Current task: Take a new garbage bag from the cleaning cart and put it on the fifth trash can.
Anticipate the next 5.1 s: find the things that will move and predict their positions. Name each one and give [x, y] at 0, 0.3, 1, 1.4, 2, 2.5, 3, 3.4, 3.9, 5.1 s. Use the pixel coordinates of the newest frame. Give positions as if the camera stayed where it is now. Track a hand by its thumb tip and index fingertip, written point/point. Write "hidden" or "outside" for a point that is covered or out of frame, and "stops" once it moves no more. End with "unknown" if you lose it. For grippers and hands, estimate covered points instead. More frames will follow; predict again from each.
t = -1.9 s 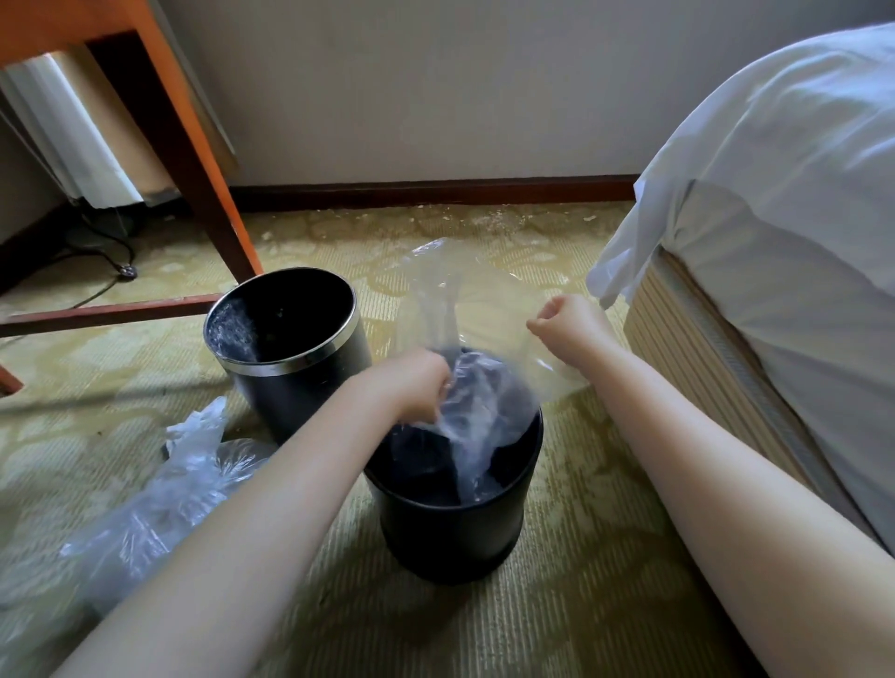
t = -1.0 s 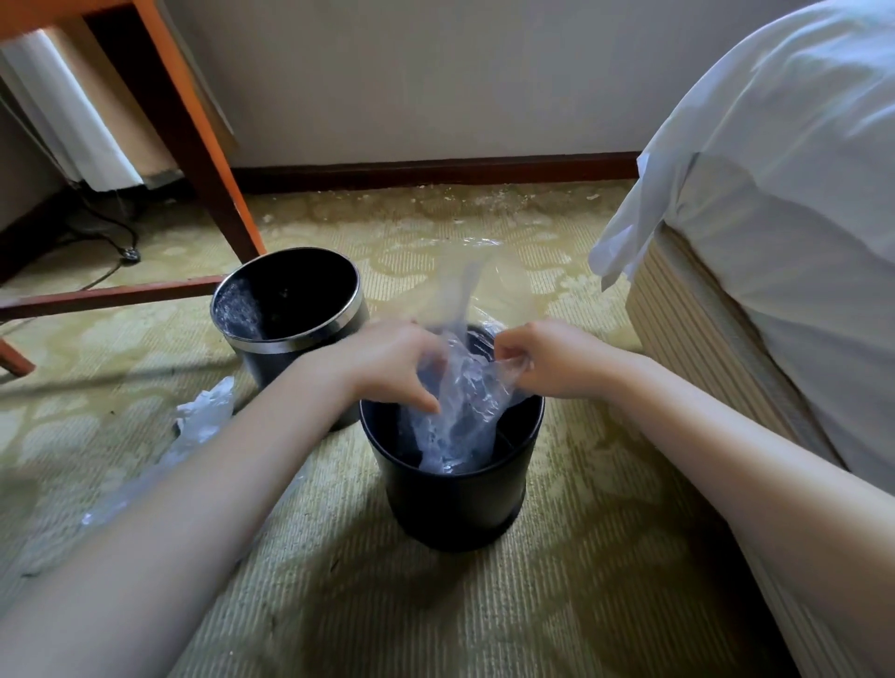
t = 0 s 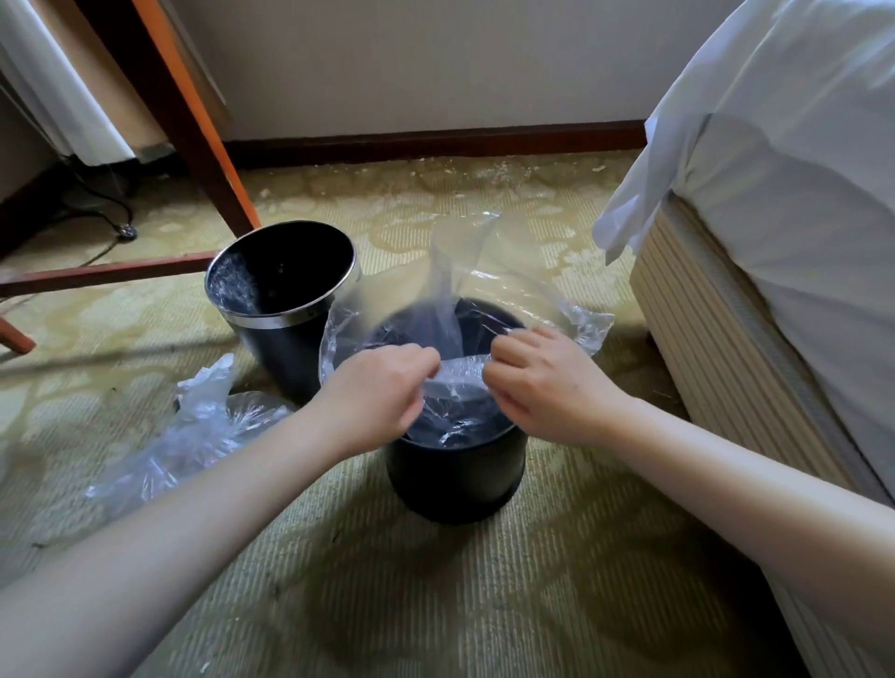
clear plastic bin liner: [459, 343] [464, 376] [462, 378] [461, 384] [441, 388] [455, 389] [453, 392] [456, 394] [465, 397] [457, 400]
left hand: [413, 389]/[423, 379] [397, 478]/[402, 483] [449, 471]/[450, 436] [417, 461]/[395, 438] [380, 350]/[360, 331] [394, 355]/[380, 354] [408, 332]/[392, 336] [400, 333]/[367, 329] [447, 312]/[424, 299] [405, 316]/[383, 326]
right hand: [497, 383]/[503, 384] [522, 471]/[517, 467] [500, 452]/[492, 415] [486, 439]/[492, 415] [418, 318]/[409, 257] [420, 304]/[440, 283] [415, 287]/[437, 299] [444, 278]/[466, 303] [479, 298]/[487, 310] [489, 304]/[493, 311]

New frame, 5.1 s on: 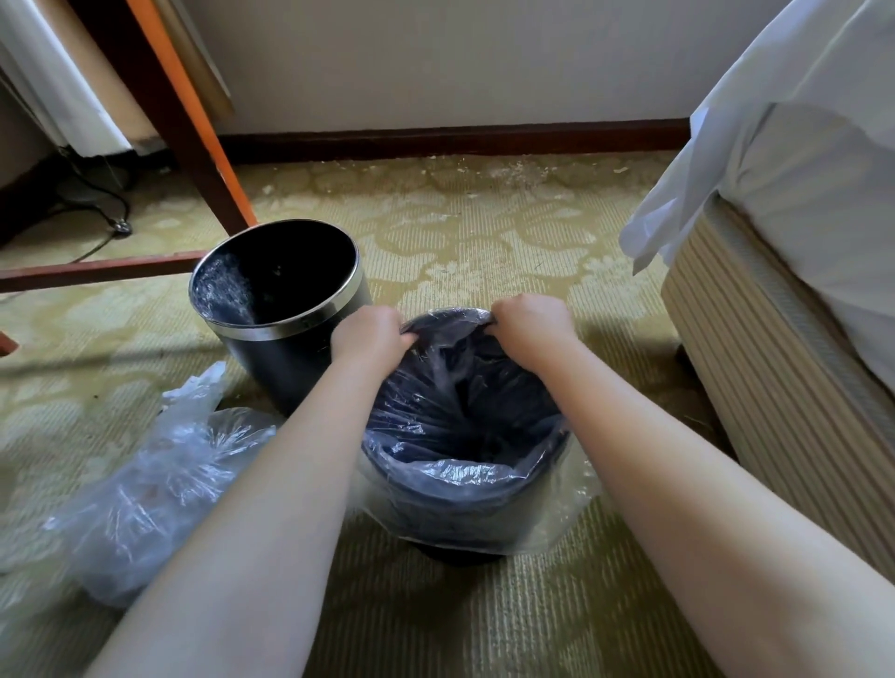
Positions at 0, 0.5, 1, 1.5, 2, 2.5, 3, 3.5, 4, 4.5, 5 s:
clear plastic bin liner: [468, 426] [473, 427] [467, 426] [468, 424] [464, 425] [459, 430] [452, 436] [463, 429] [466, 423] stops
left hand: [412, 329]/[387, 340] [417, 312]/[400, 337] [355, 324]/[352, 334] [420, 351]/[390, 340] [402, 456]/[390, 462] [417, 416]/[413, 421] [430, 385]/[422, 402] [398, 508]/[376, 473] [338, 418]/[328, 440] [352, 392]/[392, 415] [306, 389]/[324, 394]
right hand: [507, 317]/[511, 325] [504, 326]/[525, 317] [508, 313]/[515, 324] [499, 333]/[509, 328] [507, 391]/[497, 386] [489, 438]/[487, 430] [448, 430]/[483, 451] [519, 497]/[543, 457] [423, 553]/[408, 535] [423, 593]/[373, 540] [381, 574]/[371, 559]

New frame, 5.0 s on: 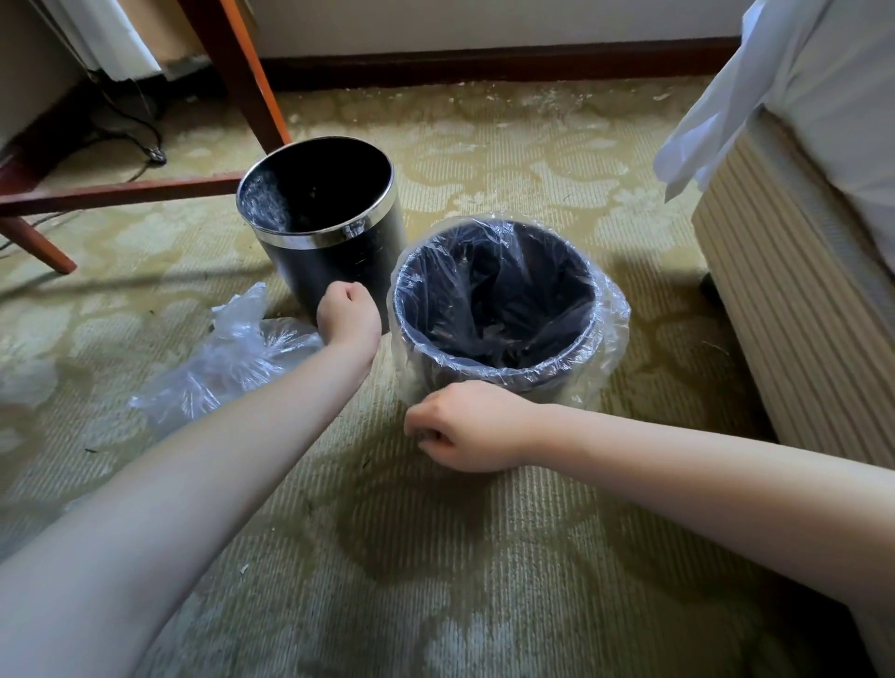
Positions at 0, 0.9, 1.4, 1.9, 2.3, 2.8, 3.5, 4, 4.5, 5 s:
clear plastic bin liner: [498, 319] [476, 315] [468, 317] [469, 315] [477, 311] [471, 307] [490, 340] [484, 337] [485, 338] [484, 362]
left hand: [349, 289]/[364, 298] [580, 307]/[562, 327] [599, 318]/[567, 332] [595, 308]/[569, 336] [596, 309]/[570, 338] [596, 293]/[554, 320] [481, 250]/[472, 215] [442, 256]/[430, 262] [436, 211]/[425, 237] [302, 182]/[304, 194]
right hand: [420, 436]/[411, 428] [598, 278]/[606, 276] [623, 351]/[615, 343] [577, 413]/[571, 365] [597, 371]/[588, 366] [610, 387]/[598, 388] [508, 245]/[511, 211] [507, 238]/[507, 222] [480, 262]/[485, 266] [422, 194]/[419, 184]

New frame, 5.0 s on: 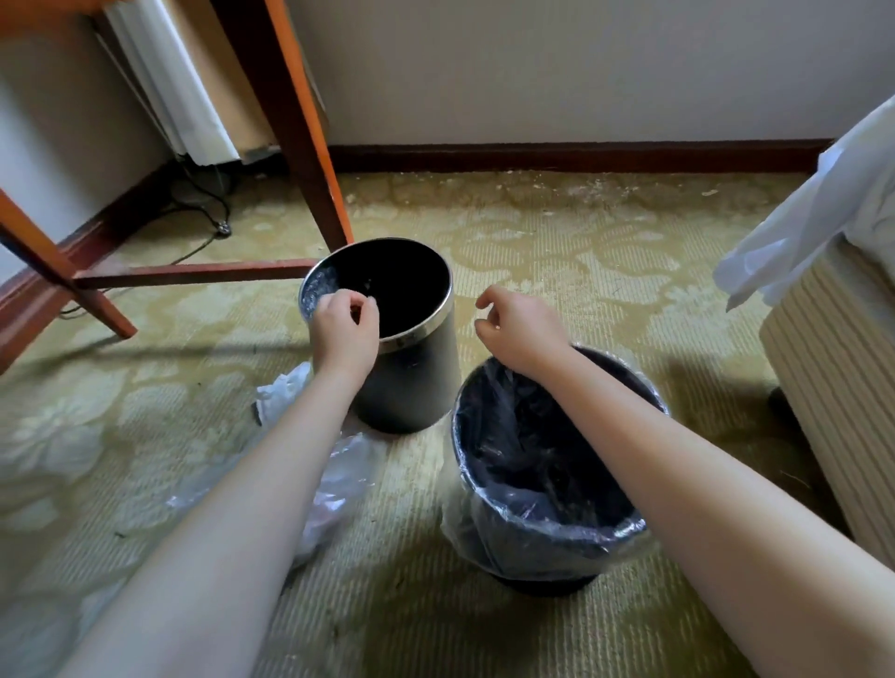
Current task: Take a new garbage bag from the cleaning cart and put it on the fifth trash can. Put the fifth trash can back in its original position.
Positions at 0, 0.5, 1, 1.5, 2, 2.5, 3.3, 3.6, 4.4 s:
black trash can shell with chrome rim: [389, 333] [382, 327] [388, 294] [514, 86] [637, 216] [603, 324] [557, 450] [551, 460] [591, 478]
tied translucent bag of garbage: [329, 489] [329, 489] [329, 489] [329, 489] [329, 489] [329, 489] [329, 489] [329, 489] [281, 487]
left hand: [366, 296]/[365, 304] [326, 315]/[298, 294] [331, 318]/[290, 282] [409, 121]/[351, 31] [476, 125]/[492, 104] [463, 245]/[478, 219] [466, 449]/[434, 375] [480, 465]/[436, 394] [280, 445]/[266, 440]
right hand: [484, 314]/[480, 300] [428, 302]/[450, 284] [461, 307]/[476, 244] [651, 133]/[678, 16] [894, 130]/[842, 106] [817, 239]/[791, 209] [674, 467]/[701, 380] [644, 486]/[671, 407] [402, 438]/[399, 399]

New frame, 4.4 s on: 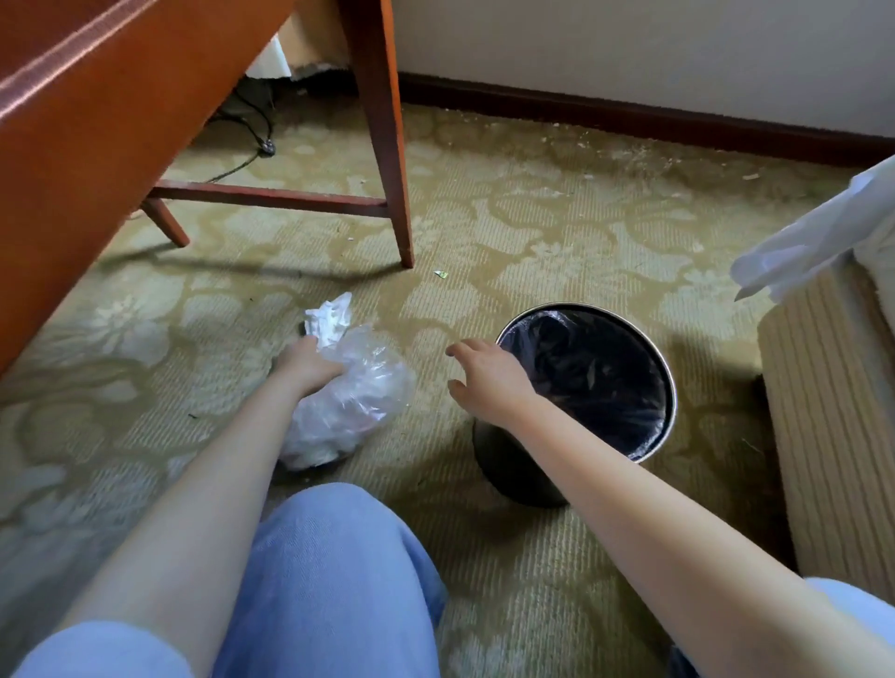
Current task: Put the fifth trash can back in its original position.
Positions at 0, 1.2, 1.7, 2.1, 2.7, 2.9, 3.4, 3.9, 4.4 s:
tied translucent bag of garbage: [350, 398] [392, 371] hidden hidden hidden hidden hidden hidden hidden
left hand: [346, 366]/[332, 360] [376, 332]/[376, 343] unknown
right hand: [450, 374]/[449, 343] [444, 311]/[429, 248] unknown

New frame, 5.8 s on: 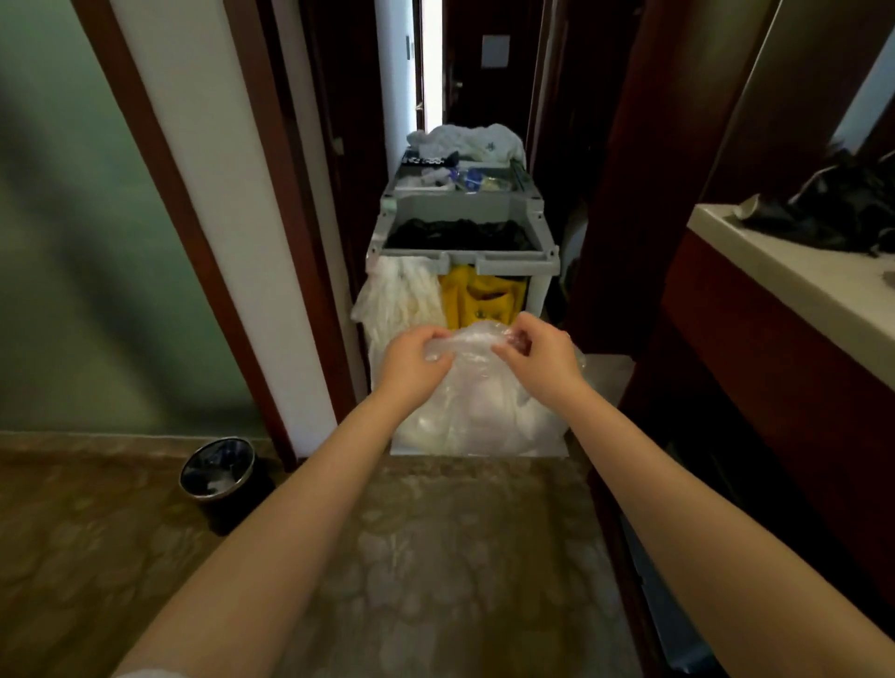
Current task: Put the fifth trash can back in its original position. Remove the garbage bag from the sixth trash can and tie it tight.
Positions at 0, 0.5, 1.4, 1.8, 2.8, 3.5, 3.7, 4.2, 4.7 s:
tied translucent bag of garbage: [475, 398] [470, 244] [439, 221] [435, 264] [431, 239] hidden hidden hidden hidden
left hand: [450, 349]/[448, 332] [455, 225]/[448, 211] [425, 215]/[426, 205] [429, 251]/[419, 247] [388, 215]/[386, 215] [256, 328]/[244, 329] [197, 377]/[187, 381] [10, 665]/outside unknown
right hand: [496, 343]/[516, 350] [486, 214]/[495, 219] [450, 202]/[455, 205] [432, 252]/[433, 252] [404, 211]/[400, 211] [284, 294]/[283, 296] [225, 336]/[223, 340] [11, 574]/[9, 588] unknown

